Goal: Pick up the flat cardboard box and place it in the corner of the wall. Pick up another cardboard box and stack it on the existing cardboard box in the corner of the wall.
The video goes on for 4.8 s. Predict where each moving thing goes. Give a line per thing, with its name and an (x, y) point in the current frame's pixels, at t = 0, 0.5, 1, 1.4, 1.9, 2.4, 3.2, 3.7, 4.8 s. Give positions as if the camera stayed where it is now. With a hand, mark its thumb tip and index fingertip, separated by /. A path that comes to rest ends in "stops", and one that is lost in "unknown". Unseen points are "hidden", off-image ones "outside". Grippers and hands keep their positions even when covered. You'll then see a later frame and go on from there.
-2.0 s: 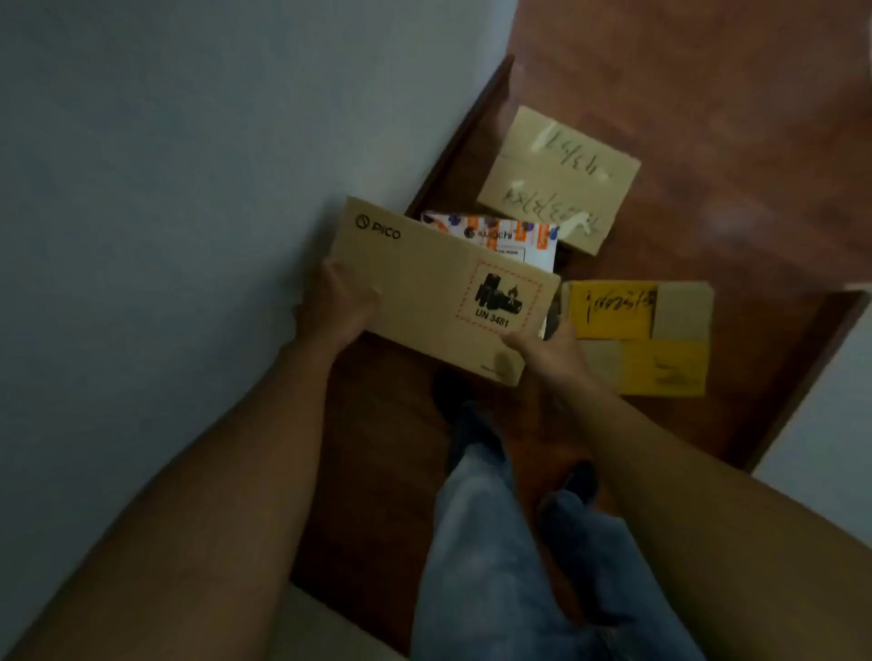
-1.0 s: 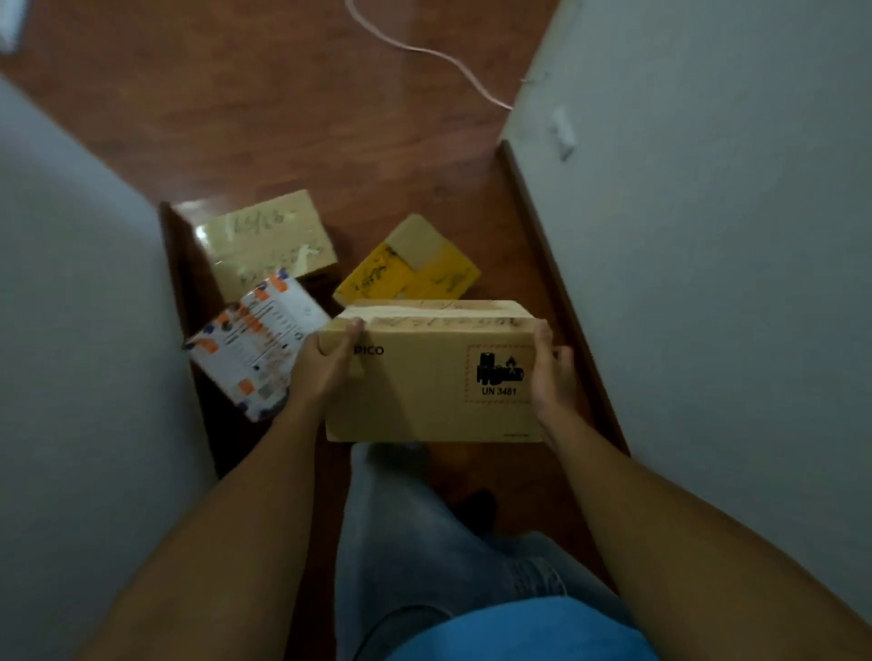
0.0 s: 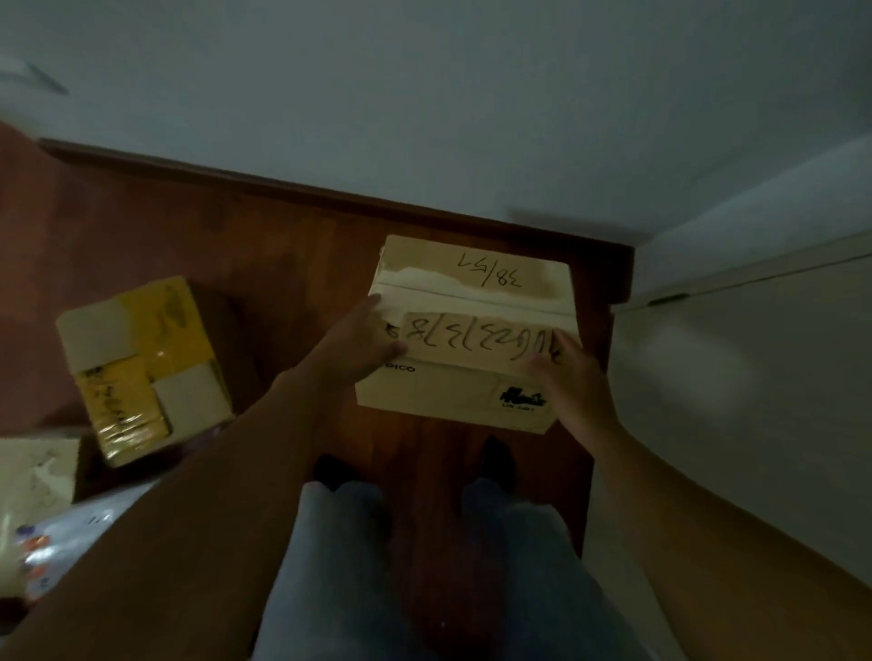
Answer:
brown PICO cardboard box marked 38/57: (467, 331) (514, 294) (526, 304) (562, 319) (568, 301) (558, 308) stops
brown PICO cardboard box marked 43/57: (34, 491) (34, 491) (34, 491) (34, 491) (34, 491) (34, 491) (34, 491) (34, 491) outside
left hand: (407, 341)/(377, 292) (474, 314)/(471, 278) (494, 329)/(495, 276) (529, 338)/(537, 290) (546, 327)/(546, 276) (514, 287)/(519, 261) (187, 369)/(182, 360) (15, 509)/outside outside
right hand: (530, 355)/(526, 340) (542, 327)/(558, 309) (529, 320)/(548, 294) (576, 335)/(595, 315) (592, 315)/(606, 293) (566, 283)/(568, 274) (243, 329)/(251, 324) (58, 446)/(58, 430) outside

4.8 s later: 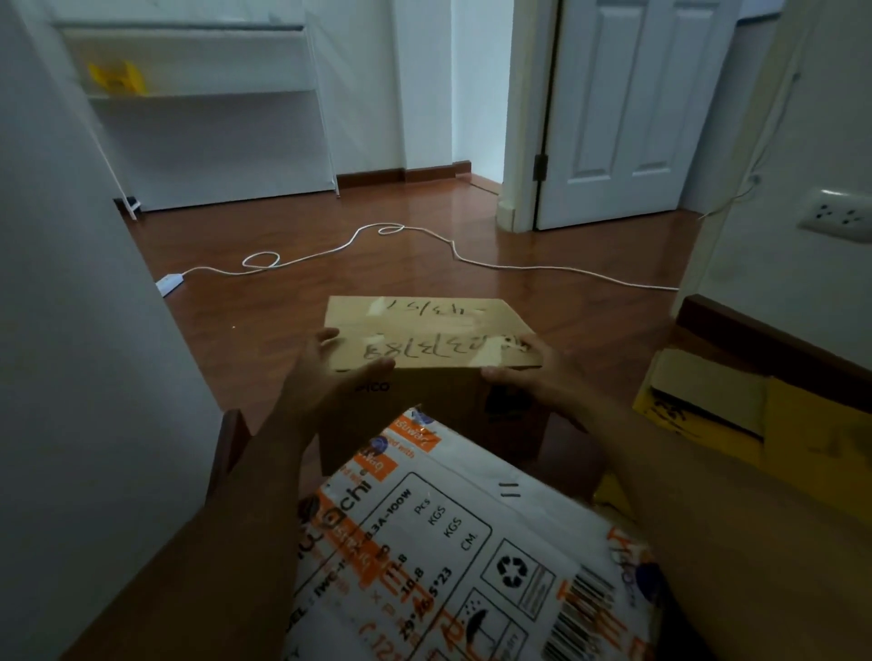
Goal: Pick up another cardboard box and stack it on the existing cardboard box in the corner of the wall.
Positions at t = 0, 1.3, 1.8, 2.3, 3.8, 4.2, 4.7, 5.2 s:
brown PICO cardboard box marked 43/57: (431, 365) hidden outside outside hidden hidden hidden hidden
left hand: (386, 364)/(341, 327) outside outside outside unknown

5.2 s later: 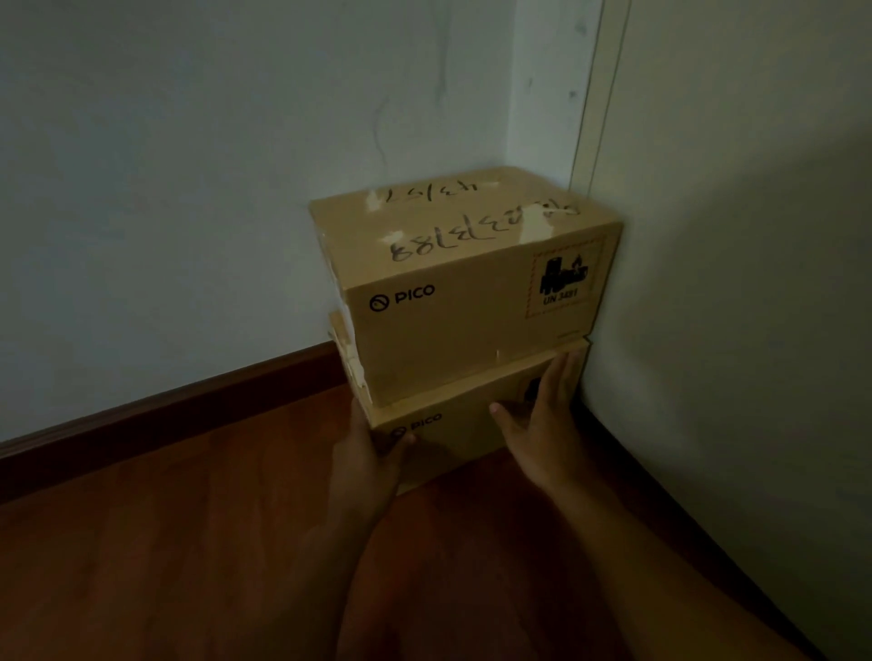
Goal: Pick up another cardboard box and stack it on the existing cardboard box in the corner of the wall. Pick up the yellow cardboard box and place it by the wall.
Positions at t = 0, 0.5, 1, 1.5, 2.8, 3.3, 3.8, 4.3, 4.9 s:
brown PICO cardboard box marked 38/57: (461, 425) (447, 437) (446, 457) (446, 457) (456, 463) (469, 445) (464, 450) (404, 499) (404, 499)
brown PICO cardboard box marked 43/57: (463, 279) (463, 279) (455, 275) (440, 292) (460, 296) (466, 288) (466, 288) (472, 281) (472, 281)
left hand: (414, 431)/(375, 381) (417, 420)/(367, 361) (388, 360)/(348, 302) (364, 394)/(323, 330) (391, 463)/(359, 387) (403, 443)/(358, 380) (396, 446)/(349, 387) (97, 520)/(63, 453) unknown
right hand: (491, 401)/(570, 352) (497, 381)/(563, 339) (477, 273)/(525, 219) (457, 300)/(502, 246) (450, 319)/(471, 261) (469, 311)/(483, 245) (465, 318)/(477, 247) (188, 388)/(201, 340) unknown

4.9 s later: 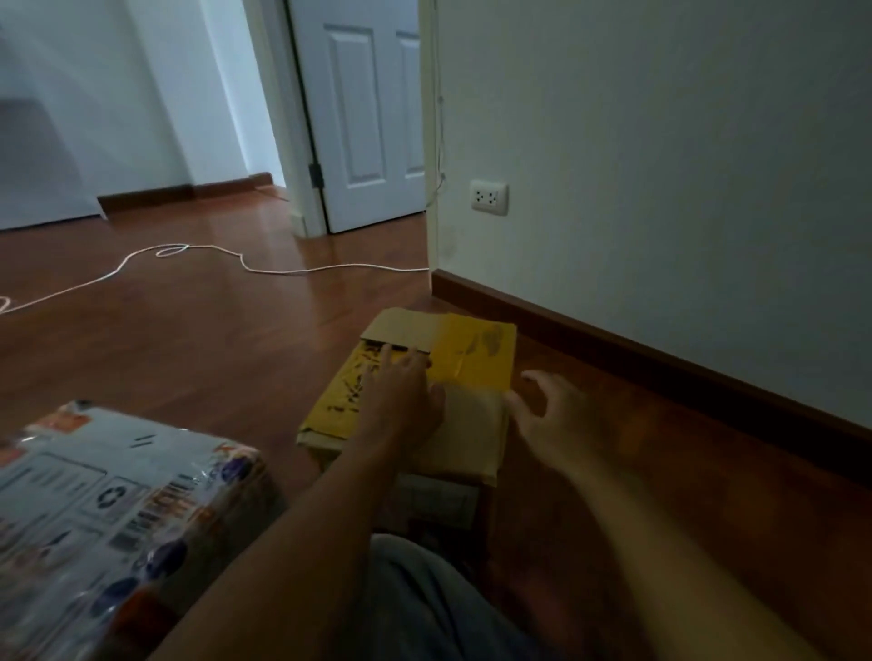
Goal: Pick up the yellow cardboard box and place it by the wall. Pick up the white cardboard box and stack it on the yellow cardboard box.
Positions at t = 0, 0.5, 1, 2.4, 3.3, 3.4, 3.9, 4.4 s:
yellow-taped cardboard box: (422, 406) (434, 407) (570, 441) outside outside outside outside outside
left hand: (441, 383)/(425, 364) (436, 398)/(404, 377) (580, 442)/(536, 389) outside outside outside (691, 406)/(682, 389) (312, 344)/(306, 338)
right hand: (506, 390)/(523, 366) (490, 421)/(491, 389) (637, 448)/(646, 418) outside outside outside (785, 449)/(796, 416) (375, 388)/(385, 356)

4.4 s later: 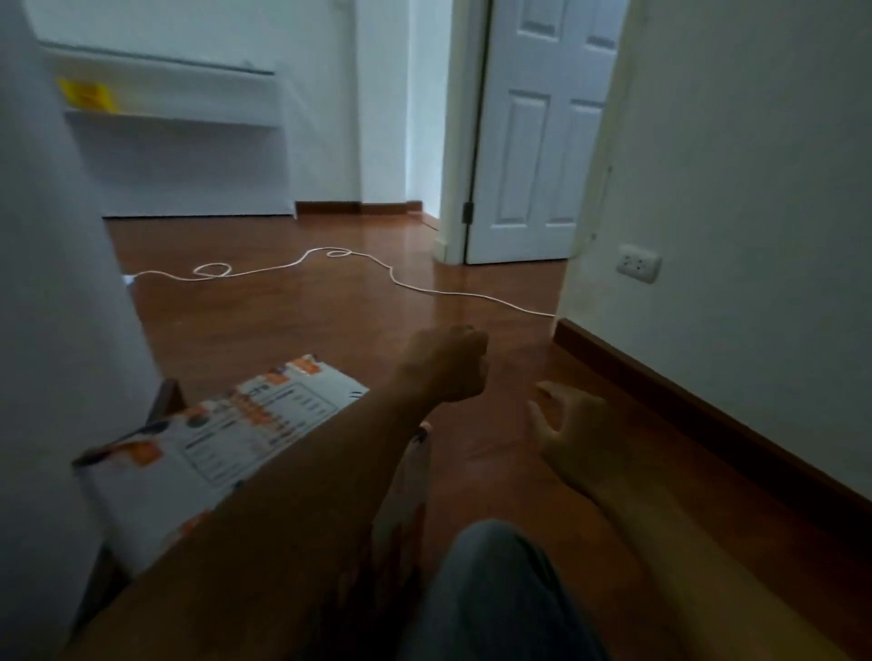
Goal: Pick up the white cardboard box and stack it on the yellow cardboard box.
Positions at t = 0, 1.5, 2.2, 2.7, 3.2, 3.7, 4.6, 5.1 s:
white Iwachi box with orange tape: (245, 457) (472, 403) (763, 523) (739, 513) (726, 517) (742, 531) outside outside
left hand: (484, 358)/(476, 352) (431, 361)/(416, 369) (668, 534)/(645, 465) (629, 428)/(592, 421) (646, 456)/(605, 421) (649, 543)/(638, 441) (809, 476)/(770, 394) outside
right hand: (528, 406)/(537, 383) (542, 400)/(574, 410) (828, 604)/outside outside/(859, 579) (856, 572)/outside (819, 617)/outside outside unknown

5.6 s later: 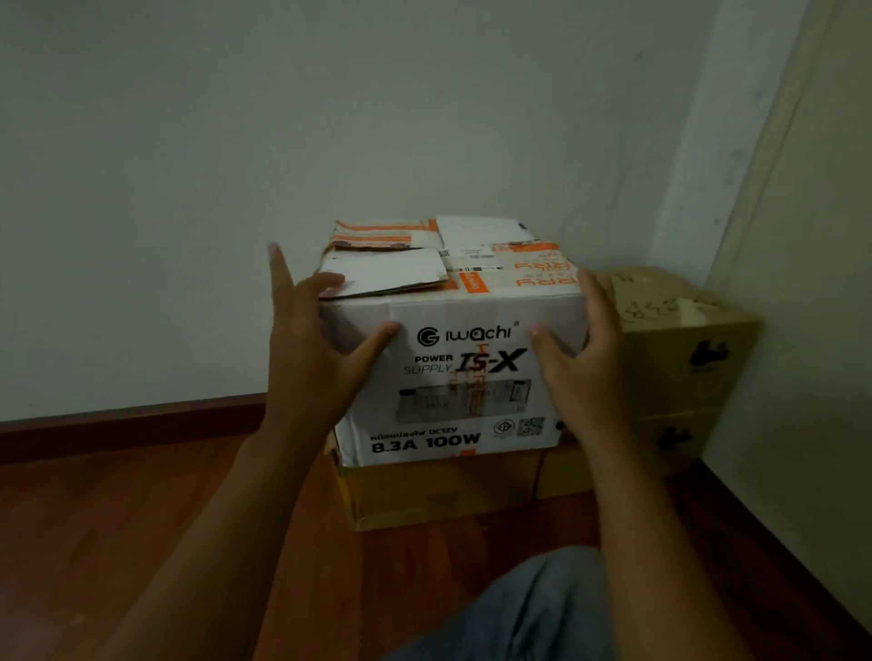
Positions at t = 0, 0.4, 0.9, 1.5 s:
white Iwachi box with orange tape: (447, 341) (446, 330) (440, 320) (444, 318)
left hand: (395, 327)/(343, 278) (432, 361)/(384, 269) (429, 343)/(382, 259) (438, 325)/(386, 252)
right hand: (532, 323)/(583, 264) (502, 323)/(556, 264) (495, 300)/(543, 251) (510, 310)/(550, 245)

